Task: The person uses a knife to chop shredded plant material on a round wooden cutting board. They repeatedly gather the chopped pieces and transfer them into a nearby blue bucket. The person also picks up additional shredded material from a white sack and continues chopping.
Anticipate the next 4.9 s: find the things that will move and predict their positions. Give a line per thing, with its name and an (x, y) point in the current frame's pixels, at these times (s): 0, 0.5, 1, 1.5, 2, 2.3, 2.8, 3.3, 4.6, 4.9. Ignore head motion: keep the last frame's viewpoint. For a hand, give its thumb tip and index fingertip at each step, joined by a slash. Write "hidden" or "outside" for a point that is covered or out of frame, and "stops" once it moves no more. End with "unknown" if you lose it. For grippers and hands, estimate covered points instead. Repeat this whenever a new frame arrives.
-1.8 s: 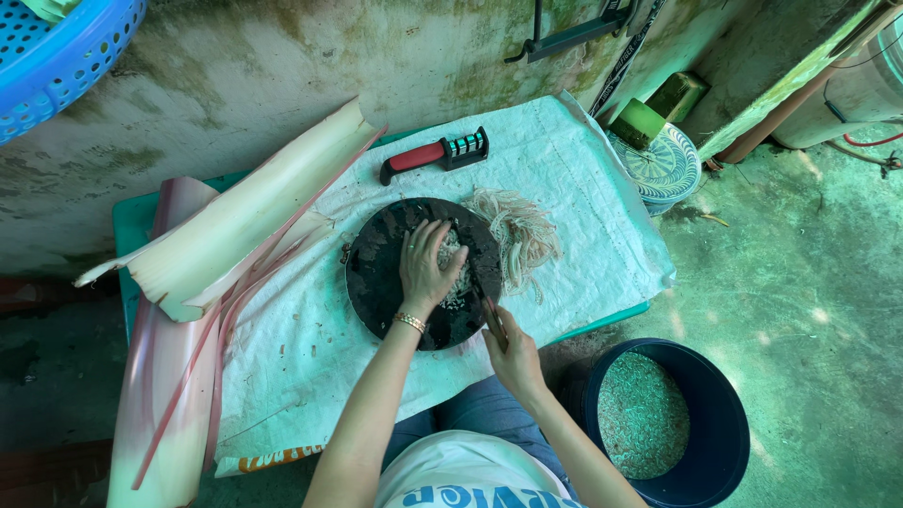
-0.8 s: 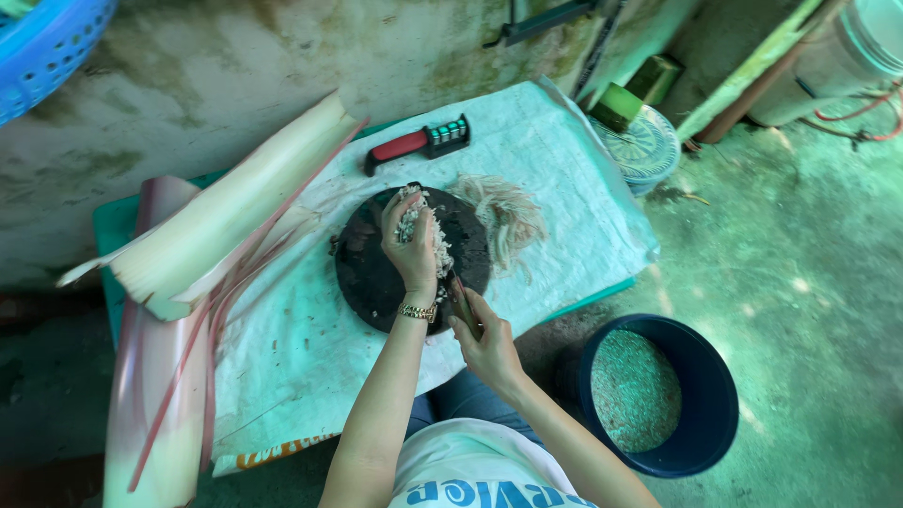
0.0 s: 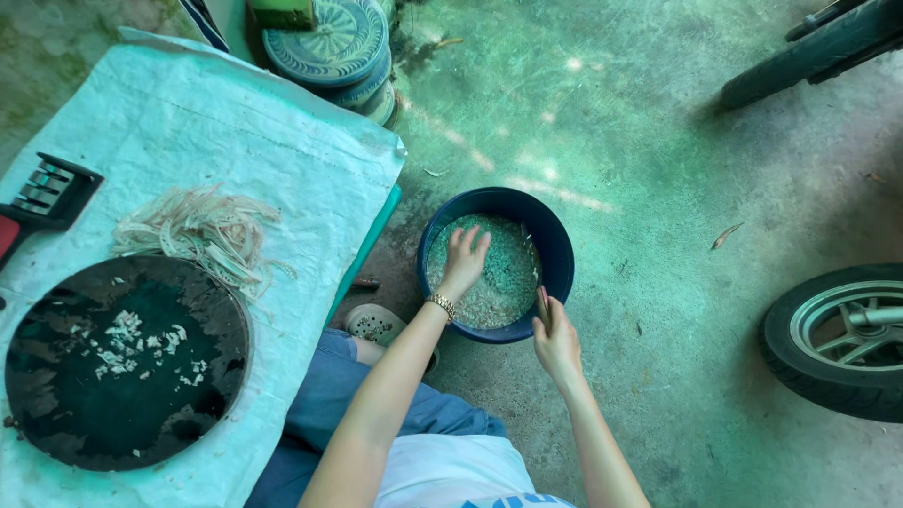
dark-bladed knife with wooden handle: (538, 279) (521, 296) (520, 277) (450, 269) (410, 284) (409, 280) (399, 286) (234, 390) (197, 331) (203, 331)
bunch of shredded plant strips: (195, 230) (195, 230) (195, 230) (195, 230) (228, 215) (229, 215) (220, 188) outside (89, 368) (87, 368)
left hand: (485, 235)/(474, 223) (511, 265)/(478, 234) (469, 252)/(465, 232) (248, 247)/(194, 160) (248, 265)/(255, 180) (245, 258)/(253, 202) (243, 208)/(226, 170) (40, 268)/(42, 246) (145, 369)/(45, 346) (160, 370)/(69, 337)
right hand: (534, 316)/(547, 294) (529, 321)/(529, 309) (531, 307)/(523, 293) (465, 316)/(462, 287) (430, 332)/(432, 301) (428, 330)/(432, 298) (418, 334)/(423, 302) (302, 402)/(283, 380) (255, 364)/(249, 338) (256, 366)/(252, 339)

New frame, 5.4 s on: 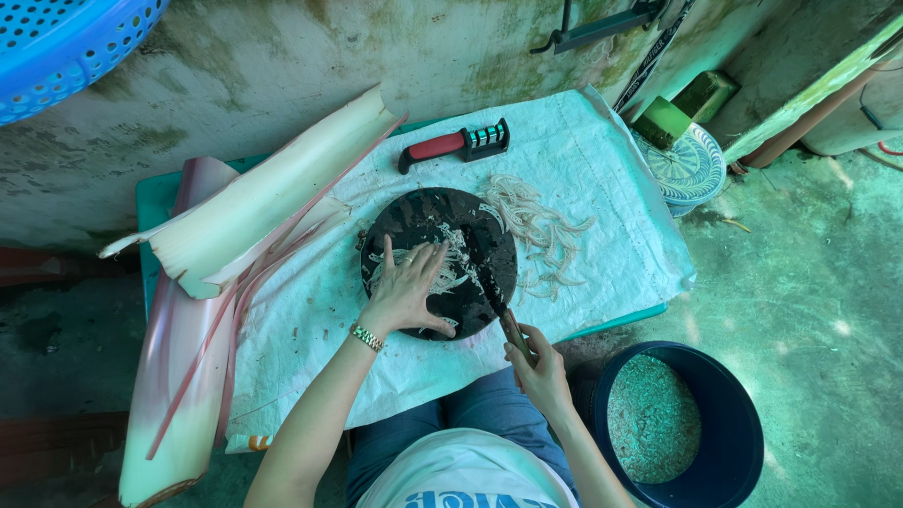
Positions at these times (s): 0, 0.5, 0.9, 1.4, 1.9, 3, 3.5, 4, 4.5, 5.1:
dark-bladed knife with wooden handle: (495, 294) (476, 290) (472, 288) (468, 293) (459, 295) (460, 292) (468, 278) (454, 290) stops
bunch of shredded plant strips: (426, 270) (415, 267) (408, 266) (407, 265) (407, 270) (412, 266) (418, 262) (408, 266) stops
left hand: (448, 329)/(437, 245) (448, 278)/(428, 237) (438, 257)/(436, 250) (439, 260)/(437, 250) (437, 259)/(435, 250) (428, 257)/(424, 248) stops
right hand: (508, 346)/(513, 326) (492, 345)/(499, 312) (494, 345)/(494, 310) (489, 355)/(491, 319) (476, 355)/(479, 314) (478, 352)/(480, 313) (483, 330)/(485, 291) (472, 347)/(468, 305) (475, 349)/(468, 305) (464, 329)/(465, 291)

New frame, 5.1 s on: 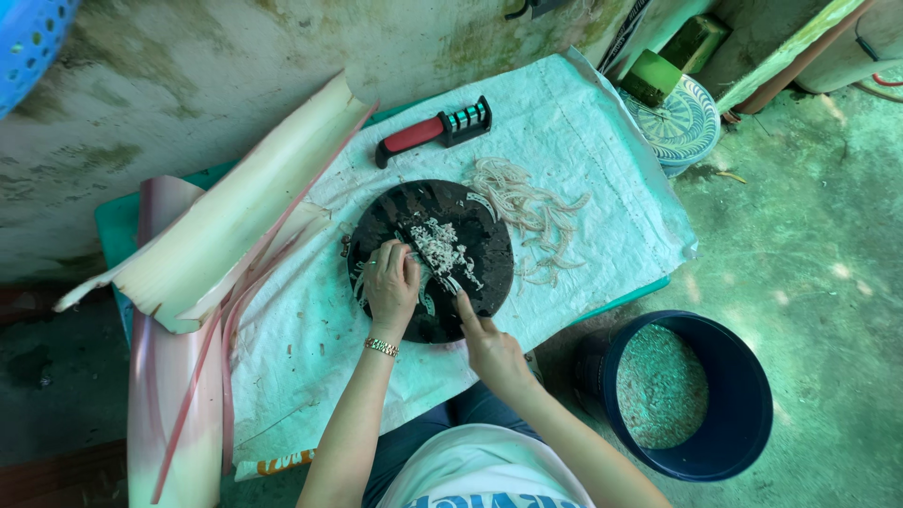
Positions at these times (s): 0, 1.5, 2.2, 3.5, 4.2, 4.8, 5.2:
dark-bladed knife with wooden handle: (447, 286) (463, 288) (465, 281) (458, 283) (457, 277) (475, 269) (471, 276)
bunch of shredded plant strips: (395, 271) (398, 271) (412, 263) (407, 263) stops
left hand: (410, 256)/(407, 252) (449, 297)/(393, 248) (416, 249)/(405, 230) (425, 247)/(421, 240) (425, 246)/(422, 242) (476, 305)/(451, 274) (441, 290)/(434, 276)
right hand: (461, 329)/(458, 290) (487, 335)/(484, 298) (484, 332)/(485, 297) (485, 346)/(475, 302) (480, 328)/(473, 286) (500, 321)/(501, 282) (494, 330)/(495, 291)

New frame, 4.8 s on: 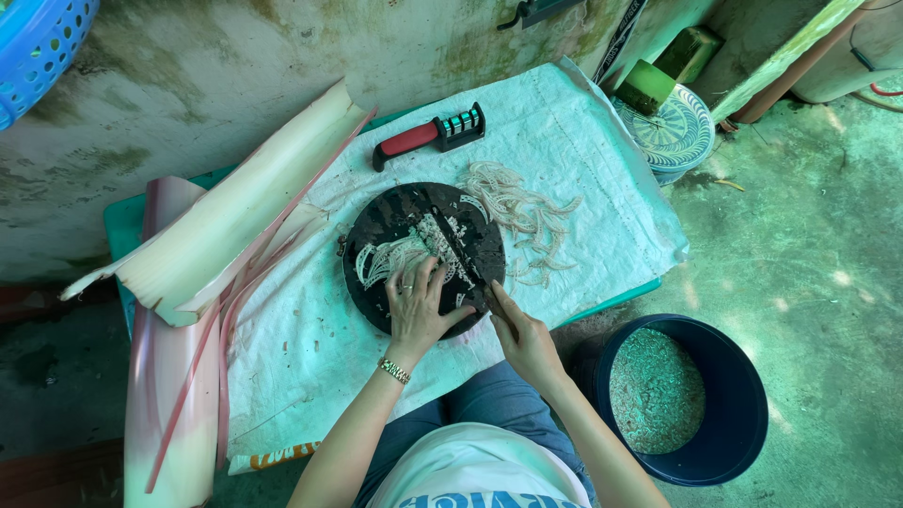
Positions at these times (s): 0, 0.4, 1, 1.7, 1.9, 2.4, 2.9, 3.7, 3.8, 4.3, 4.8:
dark-bladed knife with wooden handle: (470, 268) (466, 275) (454, 291) (449, 278) (450, 278) (455, 288) (450, 270) (452, 272) (453, 282) (445, 279) (446, 287)
left hand: (471, 304)/(447, 273) (437, 289)/(431, 275) (419, 250)/(407, 242) (418, 255)/(411, 250) (416, 249)/(408, 245) (412, 257)/(406, 246) (415, 260)/(409, 247) (412, 256)/(409, 248) (414, 255)/(408, 249) (408, 254)/(405, 249) (406, 258)/(398, 254)
right hand: (494, 320)/(495, 281) (488, 329)/(489, 290) (478, 345)/(476, 306) (477, 335)/(465, 293) (467, 327)/(465, 291) (479, 342)/(475, 301) (469, 322)/(468, 284) (476, 321)/(471, 281) (481, 332)/(474, 291) (466, 331)/(461, 291) (472, 336)/(465, 295)

